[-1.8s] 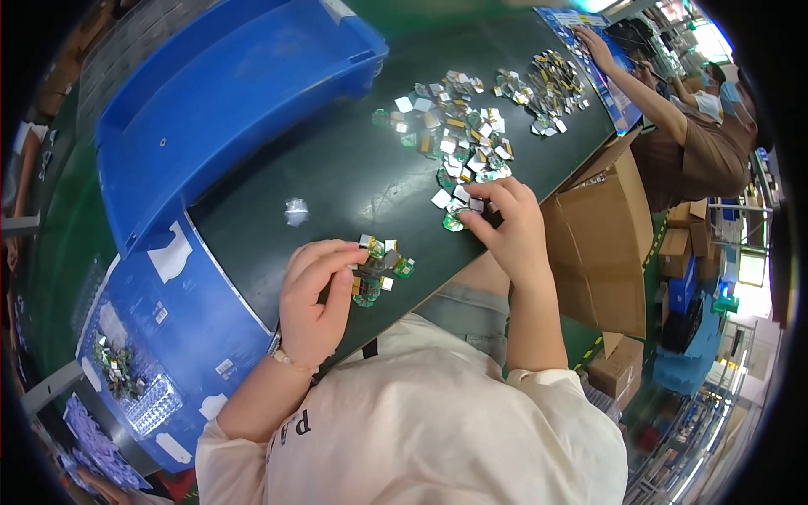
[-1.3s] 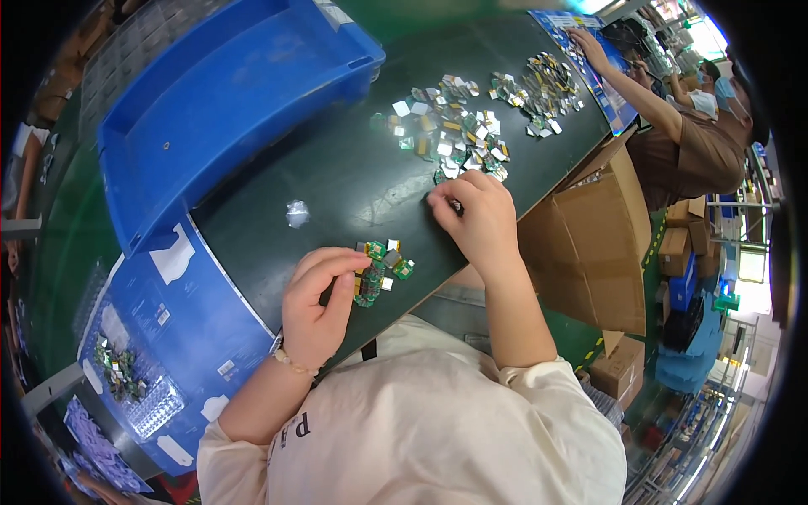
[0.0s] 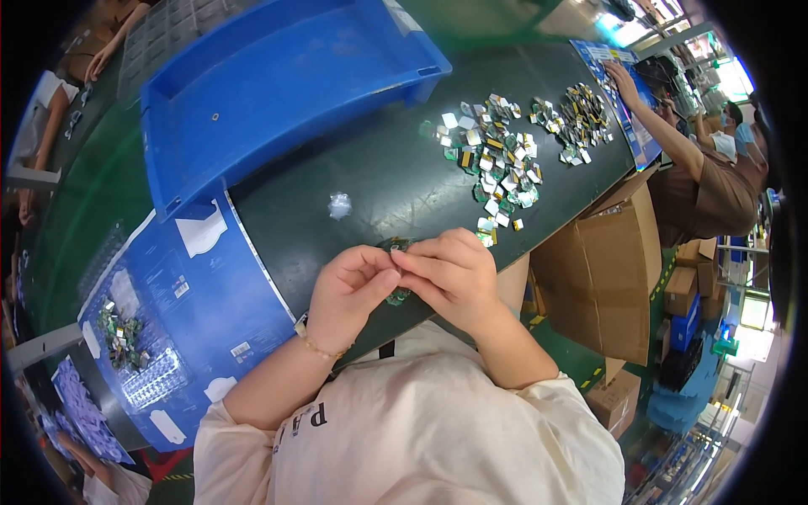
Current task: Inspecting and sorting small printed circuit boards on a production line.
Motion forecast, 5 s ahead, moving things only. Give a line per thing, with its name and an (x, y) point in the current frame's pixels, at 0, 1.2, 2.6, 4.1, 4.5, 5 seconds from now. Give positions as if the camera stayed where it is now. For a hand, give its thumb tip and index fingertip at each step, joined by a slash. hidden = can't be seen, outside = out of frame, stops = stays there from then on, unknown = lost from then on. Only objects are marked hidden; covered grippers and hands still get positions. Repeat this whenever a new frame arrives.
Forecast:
left hand: (393, 275)/(391, 267) (378, 268)/(387, 253) (386, 274)/(398, 260) (380, 262)/(400, 252) (375, 256)/(394, 248) (375, 252)/(393, 248)
right hand: (402, 280)/(400, 255) (405, 261)/(413, 249) (382, 183)/(375, 176) (410, 267)/(417, 259) (406, 262)/(414, 257) (403, 261)/(415, 258)

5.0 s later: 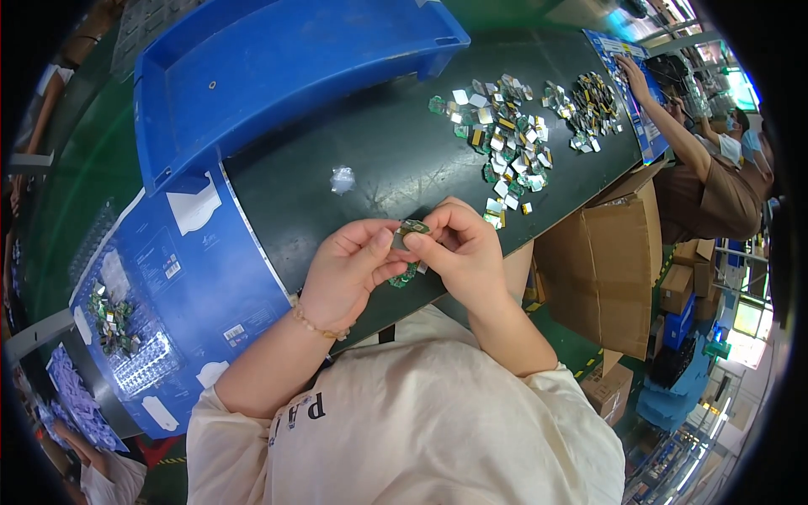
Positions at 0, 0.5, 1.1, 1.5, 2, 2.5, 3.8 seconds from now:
small green circuit board with silver tab: (409, 234) (404, 232) (409, 227) (400, 218) (403, 225) (389, 211) (404, 222)
left hand: (379, 230)/(398, 227) (372, 229)/(388, 231) (388, 243)/(398, 239) (377, 234)/(396, 223) (386, 245)/(392, 230) (378, 229)/(385, 204) (393, 248)/(400, 235)
right hand: (409, 241)/(422, 238) (403, 241)/(423, 240) (407, 241)/(429, 184) (412, 236)/(423, 227) (419, 232)/(428, 226) (424, 232)/(430, 232) (521, 214)/(520, 202)

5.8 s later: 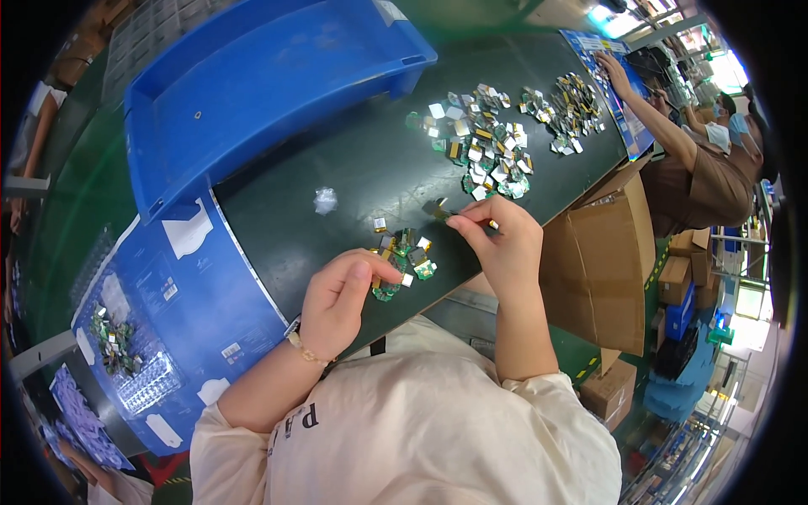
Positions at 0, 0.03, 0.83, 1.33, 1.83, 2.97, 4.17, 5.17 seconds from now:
small green circuit board with silver tab: (441, 211) (436, 213) (370, 249) (347, 229) (397, 270) (396, 249) (389, 253) (383, 251)
left hand: (364, 260)/(391, 280) (366, 262)/(392, 280) (355, 249)/(366, 249) (338, 235)/(346, 231) (385, 274)/(389, 262) (378, 261)/(384, 241) (359, 256)/(382, 244) (352, 251)/(375, 243)
right hand: (458, 221)/(471, 215) (456, 222)/(470, 216) (384, 266)/(386, 257) (410, 224)/(360, 209) (412, 164)/(387, 119) (404, 259)/(407, 248) (390, 255)/(399, 254) (383, 254)/(395, 248)

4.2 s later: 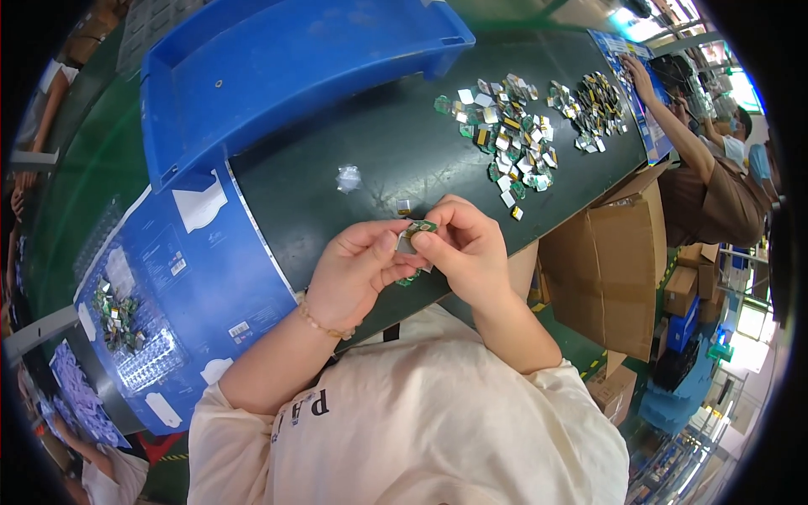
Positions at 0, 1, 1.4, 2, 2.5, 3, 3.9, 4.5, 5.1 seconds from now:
small green circuit board with silver tab: (414, 236) (406, 234) (404, 231) (401, 218) (402, 219) (402, 215) (369, 198) (432, 263) (409, 242)
left hand: (382, 237)/(406, 226) (375, 231)/(399, 224) (383, 235)/(394, 230) (378, 235)/(394, 228) (389, 243)/(396, 227) (389, 237)/(395, 221) (359, 222)/(362, 213) (415, 283)/(410, 270) (397, 252)/(402, 238)
right hand: (415, 238)/(424, 237) (407, 237)/(419, 231) (405, 237)/(422, 230) (412, 231)/(423, 215) (420, 228)/(427, 220) (422, 227)/(429, 224) (389, 219)/(388, 203) (367, 171)/(372, 164) (527, 198)/(536, 187)

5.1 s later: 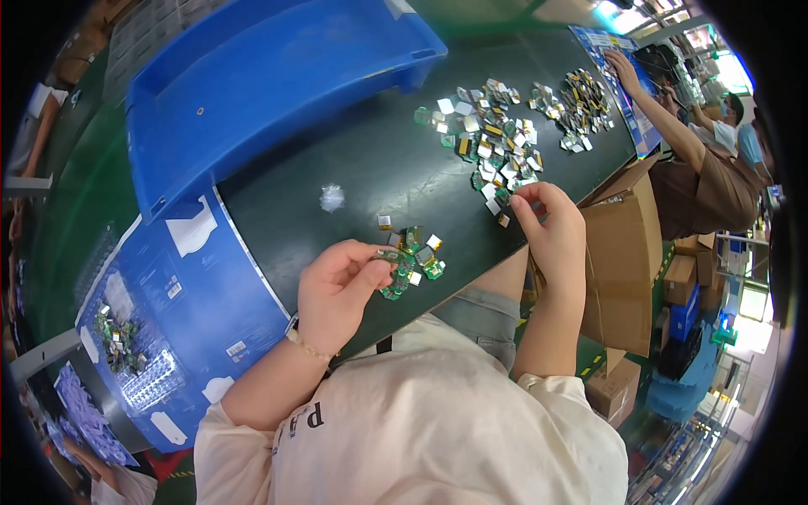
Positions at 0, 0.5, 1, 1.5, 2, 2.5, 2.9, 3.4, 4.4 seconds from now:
small green circuit board with silver tab: (500, 206) (493, 204) (416, 273) (397, 257) (394, 252) (374, 235) (383, 248) (395, 255) (408, 253)
left hand: (383, 268)/(387, 254) (382, 263)/(396, 246) (399, 286)/(404, 269) (388, 269)/(391, 254) (382, 258)/(389, 247) (359, 241)/(375, 231) (364, 250)/(381, 240) (380, 273)/(397, 252) (388, 260)/(399, 246)
right hand: (513, 204)/(521, 193) (494, 212)/(504, 199) (427, 267)/(429, 256) (410, 281)/(411, 257) (402, 274)/(406, 255) (428, 215)/(446, 215) (424, 75)/(413, 44) (412, 240)/(395, 232) (424, 258)/(423, 250)

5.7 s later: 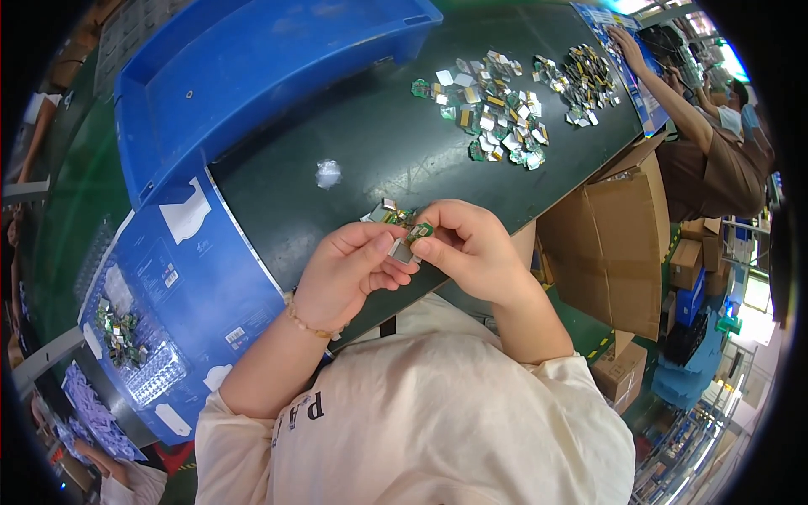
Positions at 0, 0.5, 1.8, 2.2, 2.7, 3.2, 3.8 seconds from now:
small green circuit board with silver tab: (412, 241) (410, 240) (407, 235) (397, 226) (387, 211) (394, 220) (379, 208)
left hand: (379, 238)/(402, 233) (377, 235)/(401, 231) (395, 254)/(400, 236) (374, 236)/(390, 233) (371, 230)/(385, 220) (380, 237)/(387, 229) (364, 226)/(383, 207)
right hand: (414, 245)/(419, 241) (415, 244)/(425, 241) (410, 241)/(431, 219) (403, 239)/(416, 219) (409, 229)/(417, 217) (414, 224)/(422, 221) (405, 233)/(407, 211)

